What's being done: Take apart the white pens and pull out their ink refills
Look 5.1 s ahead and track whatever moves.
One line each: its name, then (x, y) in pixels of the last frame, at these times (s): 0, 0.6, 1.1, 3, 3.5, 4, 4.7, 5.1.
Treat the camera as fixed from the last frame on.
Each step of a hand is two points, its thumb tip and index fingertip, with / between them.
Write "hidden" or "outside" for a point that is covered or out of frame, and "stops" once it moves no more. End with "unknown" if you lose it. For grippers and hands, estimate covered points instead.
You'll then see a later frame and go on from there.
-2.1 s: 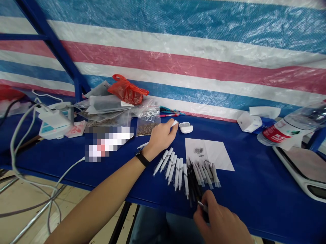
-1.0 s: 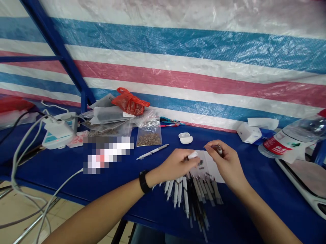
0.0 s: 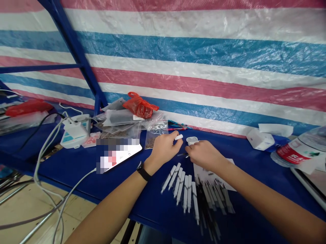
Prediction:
white pen barrel: (178, 137) hidden hidden (191, 141) (185, 142) (184, 140) (188, 146) (189, 148)
black ink refill: (187, 157) (209, 154) (212, 154) (200, 133) (191, 129) (189, 128) (193, 133) (194, 135)
grey pen grip with metal tip: hidden (219, 160) (221, 160) hidden hidden hidden (219, 169) (219, 168)
left hand: (177, 139)/(177, 144) (199, 155)/(198, 156) (202, 157)/(205, 154) (196, 140)/(200, 139) (192, 136)/(196, 139) (191, 134)/(191, 147) (195, 135)/(185, 157) (196, 136)/(186, 159)
right hand: (195, 153)/(193, 155) (221, 154)/(218, 162) (227, 152)/(222, 162) unknown

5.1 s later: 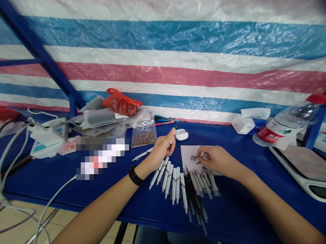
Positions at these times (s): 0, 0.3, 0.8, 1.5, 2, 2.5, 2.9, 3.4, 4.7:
white pen barrel: (171, 140) (172, 142) (177, 149) hidden hidden hidden hidden (184, 153) (185, 154)
black ink refill: (175, 127) (178, 126) (193, 143) (202, 149) (203, 148) (199, 147) (200, 146) (200, 149) hidden
grey pen grip with metal tip: (205, 156) (204, 155) (230, 140) (224, 146) (226, 144) (220, 151) (217, 144) (222, 144) (204, 150)
left hand: (176, 127)/(170, 152) (177, 129)/(170, 153) (190, 144)/(172, 158) (198, 151)/(178, 166) (198, 152)/(178, 166) (196, 150)/(178, 166) (195, 149)/(176, 164) (195, 152)/(175, 161) (195, 155)/(187, 162)
right hand: (200, 157)/(198, 159) (200, 157)/(199, 158) (214, 145)/(216, 148) (210, 144)/(210, 147) (212, 143)/(212, 145) (204, 147)/(203, 150) (214, 135)/(205, 143) (232, 132)/(215, 141) (202, 145)/(197, 142)

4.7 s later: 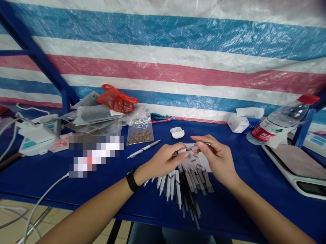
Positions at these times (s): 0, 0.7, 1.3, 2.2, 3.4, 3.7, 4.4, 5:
white pen barrel: (180, 151) (180, 149) hidden hidden (181, 149) (176, 147) (174, 146) hidden
black ink refill: hidden hidden (192, 143) (194, 137) (183, 133) (177, 132) (173, 131) (199, 136)
grey pen grip with metal tip: (199, 147) (196, 145) (204, 140) (218, 133) (200, 147) (202, 159) (213, 158) (224, 158)
left hand: (190, 152)/(182, 159) (187, 151)/(188, 152) (184, 146)/(188, 145) (180, 142)/(182, 146) (184, 142)/(182, 151) (179, 140)/(179, 146) (175, 138)/(176, 145) (190, 149)/(186, 160)
right hand: (197, 142)/(192, 139) (193, 147)/(194, 141) (206, 135)/(209, 134) (219, 127)/(224, 126) (193, 146)/(192, 145) (186, 153)/(182, 154) (174, 165)/(174, 167) (216, 140)/(214, 144)

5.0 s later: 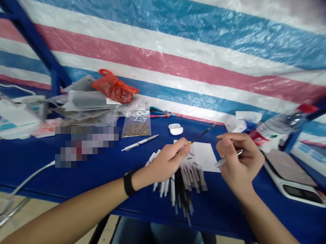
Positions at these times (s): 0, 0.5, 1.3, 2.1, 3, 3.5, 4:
black ink refill: (202, 134) (211, 145) (211, 145) (211, 145) (198, 148) (204, 156) (203, 158)
grey pen grip with metal tip: (228, 158) (236, 156) (235, 156) (238, 156) (213, 158) (233, 149) (221, 154)
left hand: (192, 147)/(186, 157) (195, 153)/(189, 165) (195, 153)/(188, 165) (194, 153)/(187, 164) (195, 155)/(184, 162) (198, 160)/(189, 169) (199, 161)/(190, 170)
right hand: (221, 139)/(217, 143) (239, 132)/(233, 138) (232, 133)/(228, 140) (235, 133)/(233, 142) (194, 154)/(203, 163) (252, 126)/(240, 149) (229, 134)/(221, 154)

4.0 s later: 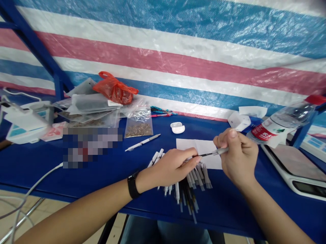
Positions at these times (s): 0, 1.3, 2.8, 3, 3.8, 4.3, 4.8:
white pen barrel: hidden (182, 146) (185, 147) (187, 150) (183, 141) (162, 136) hidden
grey pen grip with metal tip: (222, 150) (193, 143) (194, 145) (194, 150) (193, 141) (169, 131) (164, 134)
grey pen grip with metal tip: hidden hidden hidden hidden (207, 177) (208, 178) (209, 151)
left hand: (200, 159)/(191, 168) (185, 150)/(181, 155) (183, 151)/(180, 155) (184, 153)/(182, 156) (176, 146)/(176, 146) (160, 138)/(159, 138) (158, 143)/(154, 147)
right hand: (230, 130)/(222, 151) (194, 144)/(195, 147) (191, 145)/(195, 151) (193, 140)/(205, 159) (196, 137)/(201, 156) (205, 174)/(216, 176) (206, 151)/(208, 156)

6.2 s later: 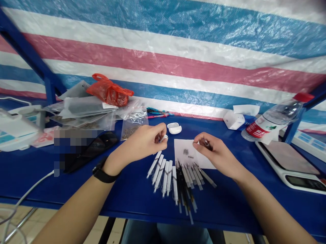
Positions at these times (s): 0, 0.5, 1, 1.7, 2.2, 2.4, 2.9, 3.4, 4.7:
white pen barrel: (164, 138) (177, 146) (174, 152) (172, 146) (173, 146) (173, 147) (178, 152) (177, 151) (171, 143)
grey pen grip with metal tip: (206, 144) (199, 145) (200, 146) (183, 162) (181, 161) (186, 156) (237, 144) (236, 149) (207, 151)
black ink refill: hidden hidden hidden hidden (185, 194) (186, 184) (203, 145) (203, 144) (180, 130)
left hand: (164, 141)/(160, 141) (182, 150)/(185, 145) (185, 147)/(186, 149) (177, 143)/(178, 146) (178, 144)/(178, 147) (178, 145)/(178, 147) (180, 151)/(180, 152) (182, 151)/(181, 152) (191, 141)/(182, 154)
right hand: (193, 144)/(195, 147) (186, 145)/(189, 151) (187, 144)/(191, 152) (180, 163)/(183, 166) (178, 165)/(182, 167) (180, 161)/(185, 162) (224, 137)/(226, 141) (224, 139)/(226, 142) (189, 147)/(188, 148)

